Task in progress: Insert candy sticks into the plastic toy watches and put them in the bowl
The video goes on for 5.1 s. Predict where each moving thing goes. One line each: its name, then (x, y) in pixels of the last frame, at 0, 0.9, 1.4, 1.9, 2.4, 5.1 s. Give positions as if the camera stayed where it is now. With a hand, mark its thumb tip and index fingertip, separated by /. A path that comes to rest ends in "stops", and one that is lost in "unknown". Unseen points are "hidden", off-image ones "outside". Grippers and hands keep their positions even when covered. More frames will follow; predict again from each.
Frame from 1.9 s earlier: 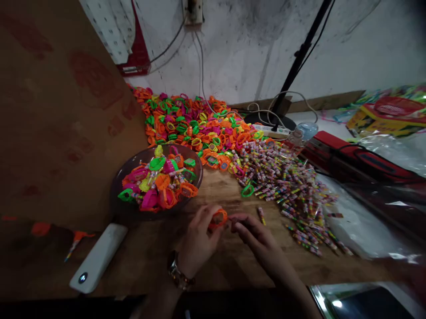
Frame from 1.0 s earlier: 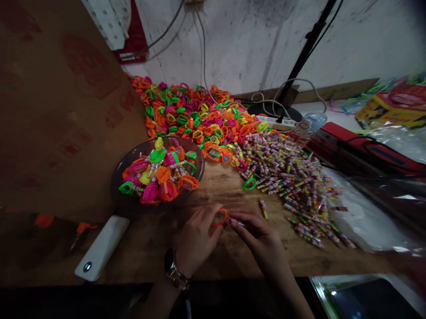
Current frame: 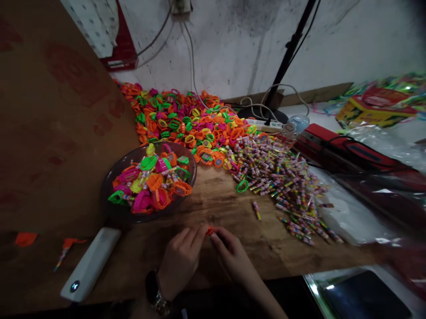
orange toy watch: (210, 231) (126, 176) stops
green toy watch: (243, 186) (244, 186) (221, 203) (218, 210) (222, 213) (149, 168)
wrapped candy stick: (256, 210) (267, 204) (259, 208) (248, 213) (233, 220) hidden
left hand: (197, 240)/(211, 227) (246, 192)/(244, 178) (225, 212)/(226, 196) (223, 218)/(225, 201) (219, 222)/(225, 204) unknown
right hand: (210, 234)/(202, 236) (265, 204)/(258, 200) unknown

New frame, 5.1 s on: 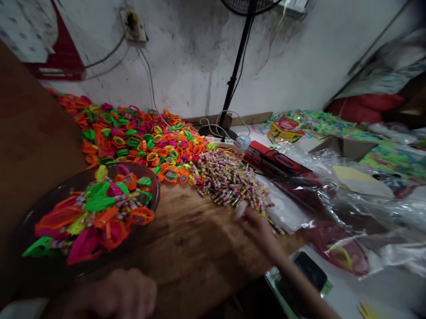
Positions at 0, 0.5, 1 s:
small white cylinder: (240, 210) (249, 155) (242, 219)
right hand: (236, 210)/(235, 208) (243, 153)/(245, 155) (245, 228)/(235, 231)

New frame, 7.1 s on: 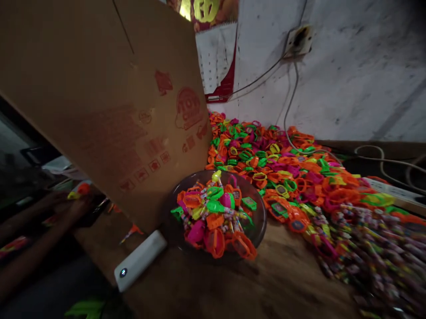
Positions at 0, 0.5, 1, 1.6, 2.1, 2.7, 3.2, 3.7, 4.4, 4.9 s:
bunch of orange toy watches: hidden hidden hidden hidden hidden hidden (364, 297) outside (250, 289) (256, 302)
wrapped candy stick: hidden hidden hidden hidden hidden hidden outside outside (279, 306) outside

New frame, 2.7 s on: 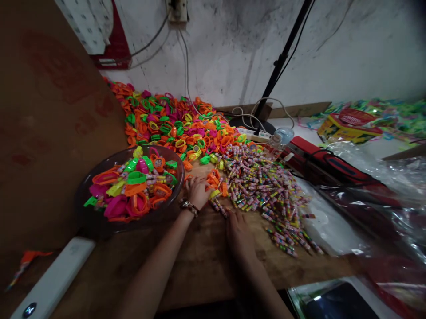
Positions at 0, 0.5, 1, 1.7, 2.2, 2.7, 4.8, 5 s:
bunch of orange toy watches: hidden (218, 190) (207, 207) (164, 229) (182, 238) (180, 244) (159, 264) (155, 272)
wrapped candy stick: hidden (236, 201) (228, 216) (182, 225) (202, 241) (199, 239) (189, 250) (184, 256)
left hand: (213, 188)/(211, 188) (221, 205)/(221, 201) (201, 219)/(210, 218) (160, 237)/(165, 231) (187, 241)/(186, 241) (181, 250)/(185, 247) (155, 270)/(165, 253) (149, 274)/(158, 252)
right hand: (230, 220)/(223, 214) (238, 203)/(235, 201) (224, 217)/(229, 214) (177, 230)/(177, 234) (202, 242)/(200, 239) (199, 241)/(197, 234) (188, 250)/(175, 255) (183, 255)/(172, 269)

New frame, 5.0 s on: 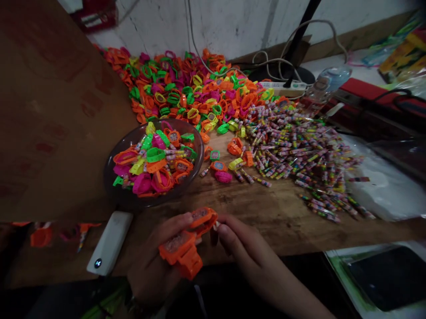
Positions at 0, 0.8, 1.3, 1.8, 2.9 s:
bunch of orange toy watches: (188, 241) (175, 197) (169, 176) (152, 178) (207, 212)
wrapped candy stick: hidden hidden hidden (241, 195) (232, 214)
right hand: (216, 226)/(205, 238) (214, 209)/(205, 225) (239, 176)/(233, 168) (240, 198)/(238, 192) (229, 217)/(229, 211)

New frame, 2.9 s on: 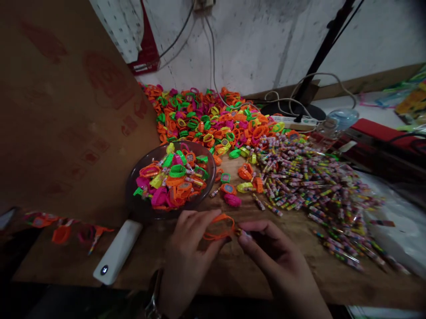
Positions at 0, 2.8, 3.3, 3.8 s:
dark bowl of toy watches: (171, 180) (62, 302) (50, 298) hidden
right hand: (237, 235)/(238, 230) (147, 269)/(157, 264) (129, 293)/(152, 281) (196, 218)/(197, 221)

